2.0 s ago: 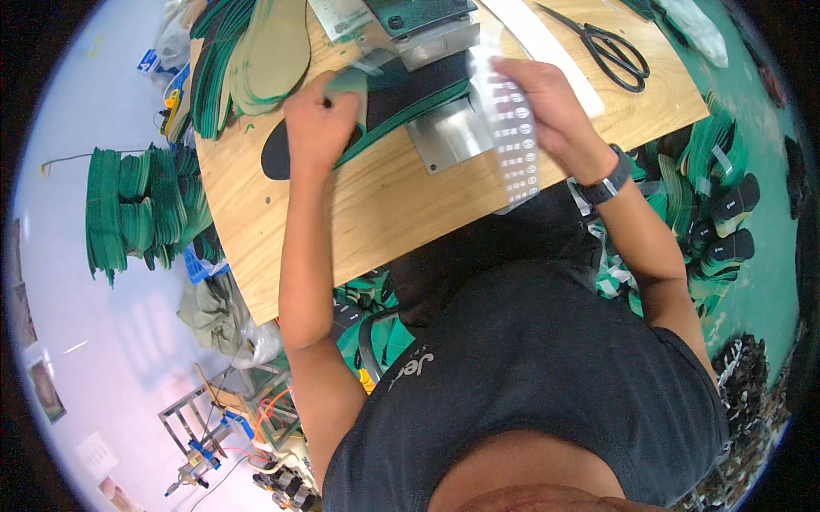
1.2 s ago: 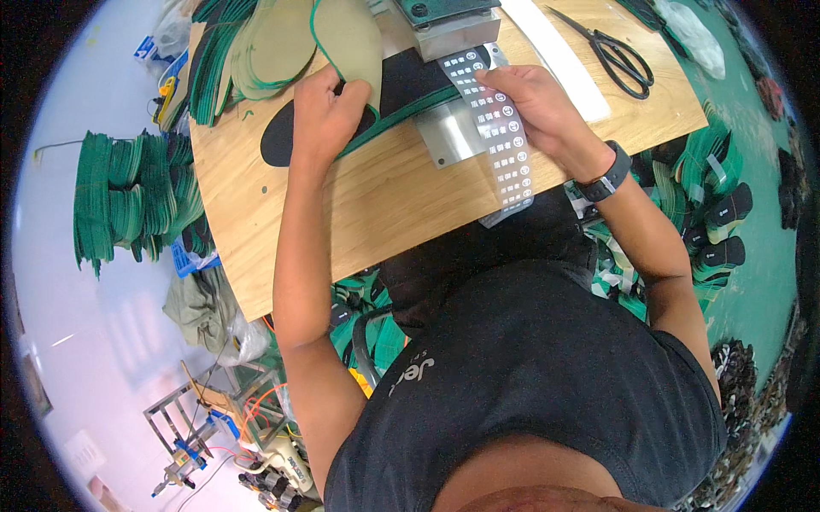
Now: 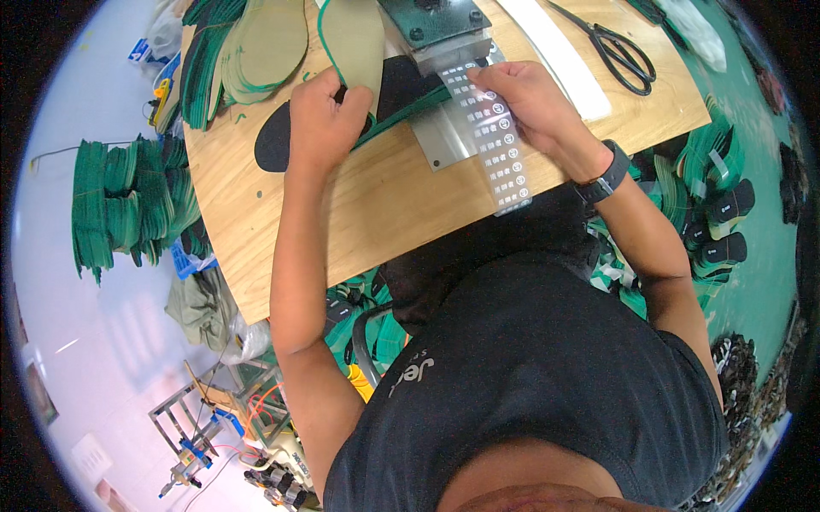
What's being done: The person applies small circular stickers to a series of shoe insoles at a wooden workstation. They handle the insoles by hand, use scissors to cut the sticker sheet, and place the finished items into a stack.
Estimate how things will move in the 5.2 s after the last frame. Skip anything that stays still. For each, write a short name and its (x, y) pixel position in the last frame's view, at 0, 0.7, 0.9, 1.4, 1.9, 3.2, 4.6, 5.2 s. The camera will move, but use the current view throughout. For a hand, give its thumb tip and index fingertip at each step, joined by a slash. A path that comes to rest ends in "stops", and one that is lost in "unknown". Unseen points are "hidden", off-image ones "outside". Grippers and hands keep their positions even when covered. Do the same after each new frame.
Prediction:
stack of black and green insoles: (378, 95) (379, 88) (378, 87) (367, 97) (368, 96) (364, 96) (368, 85) (353, 98)
clear sticker strip with white logos: (495, 131) (497, 130) (533, 124) (492, 132) (494, 130) (491, 130) (518, 127) (488, 131)
left hand: (357, 84)/(352, 87) (412, 101)/(374, 51) (386, 87)/(368, 63) (349, 57)/(349, 58) (359, 57)/(350, 55) (326, 73)/(327, 70) (391, 99)/(367, 74) (321, 75)/(322, 73)
right hand: (470, 73)/(472, 91) (496, 76)/(492, 93) (533, 58)/(523, 70) (471, 75)/(471, 91) (471, 71)/(474, 89) (473, 78)/(475, 102) (519, 73)/(510, 90) (471, 86)/(479, 106)

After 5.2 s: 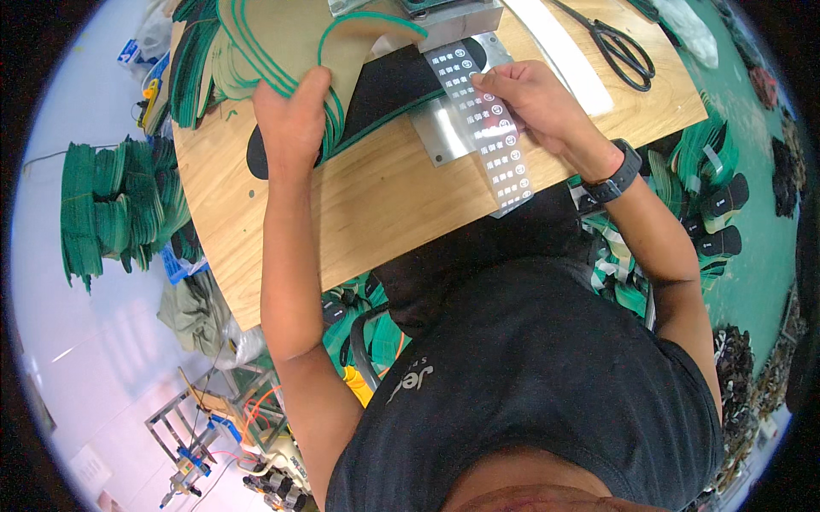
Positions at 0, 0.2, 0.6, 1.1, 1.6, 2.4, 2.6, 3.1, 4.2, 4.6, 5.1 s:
stack of black and green insoles: (351, 92) (351, 94) (360, 87) (360, 82) (346, 92) (356, 92) (358, 84) (359, 82) (346, 96) (354, 85) (333, 92)
clear sticker strip with white logos: (491, 128) (491, 127) (492, 135) (496, 129) (491, 130) (493, 133) (494, 134) (521, 126) (494, 136) (500, 131) (496, 127)
left hand: (318, 68)/(319, 67) (321, 68)/(323, 65) (380, 87)/(363, 64) (400, 102)/(370, 71) (322, 67)/(316, 63) (333, 74)/(325, 76) (375, 91)/(356, 64) (375, 89)/(357, 76) (343, 75)/(331, 71) (385, 103)/(355, 75) (313, 83)/(305, 77)
right hand: (473, 81)/(481, 102) (476, 82)/(482, 100) (477, 78)/(482, 110) (495, 82)/(490, 100) (474, 77)/(478, 98) (471, 77)/(479, 100) (472, 76)/(480, 100) (516, 66)/(505, 81) (467, 74)/(475, 99) (488, 76)/(489, 96) (487, 70)/(487, 90)

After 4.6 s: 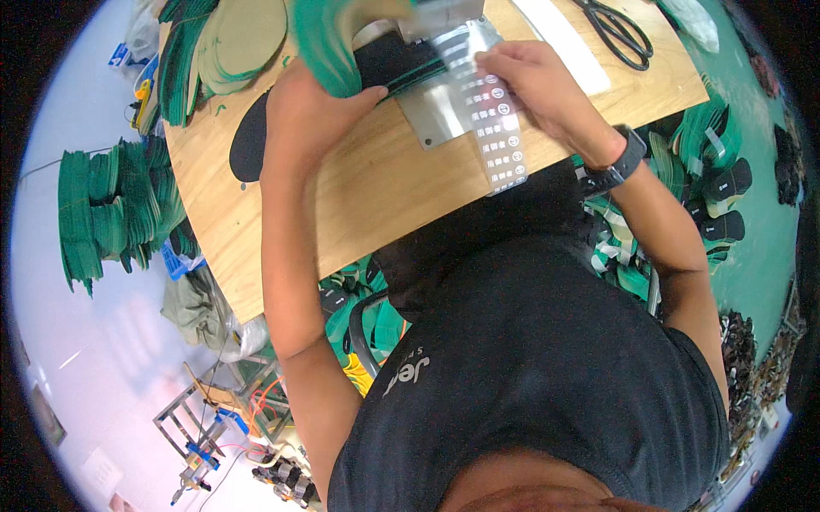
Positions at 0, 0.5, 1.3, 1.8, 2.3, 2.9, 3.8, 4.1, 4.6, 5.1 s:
stack of black and green insoles: (341, 72) (319, 81) (319, 77) (322, 79) (322, 78) (324, 83) (333, 81) (313, 86) (317, 89) (320, 90)
clear sticker strip with white logos: (492, 113) (489, 109) (488, 111) (483, 111) (479, 113) (478, 114) (510, 106) (478, 116) (479, 113) (477, 122)
left hand: (373, 88)/(342, 62) (298, 72)/(290, 67) (304, 72)/(295, 73) (300, 74)/(292, 68) (302, 78)/(292, 71) (306, 79)/(295, 78) (349, 92)/(325, 75) (295, 84)/(283, 74) (298, 85)/(287, 81) (314, 95)/(289, 82)
right hand: (478, 57)/(480, 78) (476, 51)/(478, 72) (472, 46)/(465, 62) (459, 59)/(467, 80) (455, 60)/(465, 86) (456, 62)/(466, 87) (507, 51)/(502, 71) (460, 63)/(469, 85) (461, 64)/(475, 87) (459, 65)/(477, 95)

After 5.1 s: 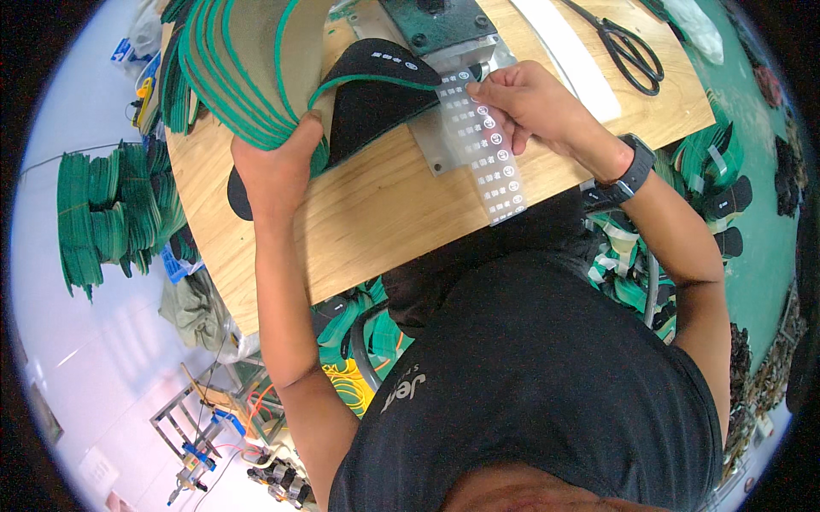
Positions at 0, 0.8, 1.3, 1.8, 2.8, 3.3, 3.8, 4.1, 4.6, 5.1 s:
stack of black and green insoles: (325, 108) (352, 105) (315, 122) (294, 126) (303, 123) (303, 124) (300, 128) (326, 127) (312, 220) (289, 256)
clear sticker strip with white logos: (484, 143) (523, 136) (504, 141) (487, 143) (489, 142) (488, 147) (517, 132) (548, 88) (595, 99) (595, 99)
left hand: (319, 113)/(294, 97) (367, 127)/(326, 58) (318, 110)/(298, 85) (285, 111)/(268, 98) (291, 113)/(270, 99) (293, 114)/(273, 100) (310, 130)/(287, 111) (294, 140)/(272, 88) (324, 203)/(273, 155) (285, 273)/(205, 230)
right hand: (469, 84)/(486, 115) (536, 71)/(524, 86) (487, 69)/(484, 85) (470, 82)/(485, 105) (468, 84)/(487, 110) (469, 76)/(494, 113) (505, 62)/(501, 75) outside (357, 232)/(308, 183) (342, 231)/(314, 175)

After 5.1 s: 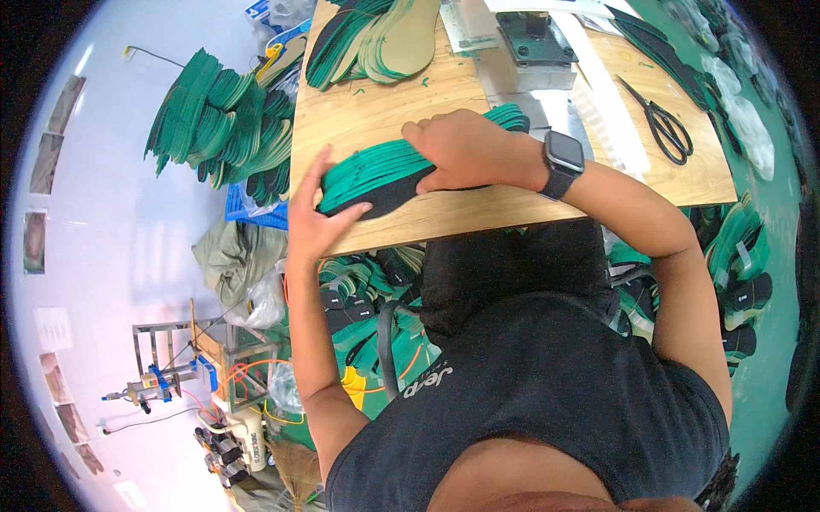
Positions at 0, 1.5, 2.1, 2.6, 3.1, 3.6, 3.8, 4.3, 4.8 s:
stack of black and green insoles: (404, 166) (678, 95) (675, 109) stops
stack of black and green insoles with beige undersides: (400, 36) (395, 43) (424, 138) (463, 174) (556, 248) (474, 151) (472, 163) (492, 152) (494, 160)
yellow rubber band: hidden hidden (409, 137) (497, 247) (506, 168) (509, 105) (519, 128) (583, 114) (593, 127)
left hand: (367, 211)/(326, 147) (388, 32)/(367, 31) (383, 158)/(387, 131) (425, 234)/(425, 178) (471, 261)/(499, 196) (440, 211)/(443, 111) (431, 192)/(437, 113) (438, 182)/(415, 128) (430, 190)/(394, 142)
right hand: (430, 191)/(427, 145) (689, 98)/(693, 82) (459, 138)/(451, 107) (516, 273)/(554, 266) (768, 206)/(749, 132) (518, 177)/(489, 114) (524, 190)/(499, 131) (560, 166)/(565, 115) (563, 177)/(564, 124)

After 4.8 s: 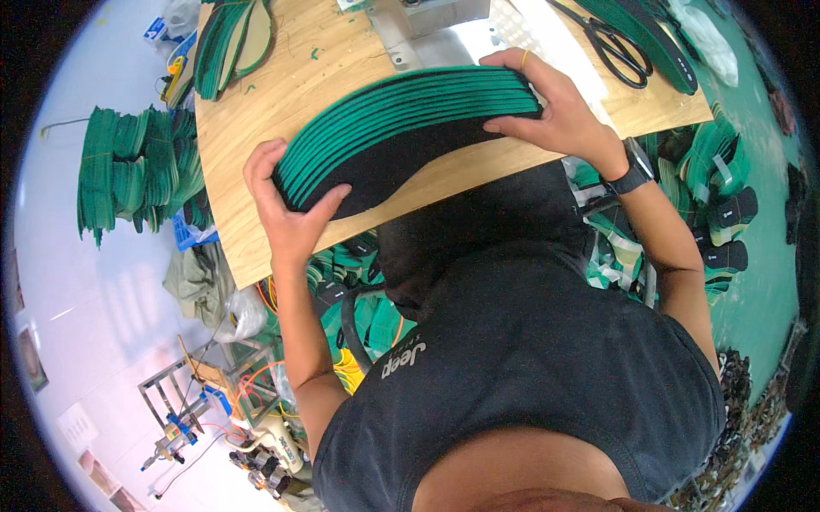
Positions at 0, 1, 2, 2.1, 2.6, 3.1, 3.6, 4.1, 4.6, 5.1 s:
clear sticker strip with white logos: (518, 33) (518, 33) (518, 33) (518, 33) (518, 33) (518, 33) (540, 51) (558, 66) (571, 78) (542, 174)
stack of black and green insoles with beige undersides: (402, 131) (405, 125) (396, 123) (397, 120) (398, 116) (395, 99) (373, 77) stops
yellow rubber band: (524, 59) hidden (532, 68) (536, 66) (541, 65) (535, 39) hidden hidden hidden hidden
left hand: (343, 181)/(284, 145) (319, 150)/(299, 118) (334, 197)/(300, 132) (334, 194)/(297, 130) (334, 195)/(290, 125) (335, 180)/(277, 102) (320, 145)/(264, 88) (319, 141)/(266, 84) (260, 143)/(252, 121) (519, 105)/(534, 114)
right hand: (497, 126)/(484, 63) (491, 91)/(487, 70) (505, 120)/(500, 57) (507, 122)/(501, 54) (514, 125)/(511, 60) (501, 95)/(498, 39) (482, 58)/(485, 26) (487, 54)/(484, 21) (503, 10)/outside (548, 229)/(549, 218)

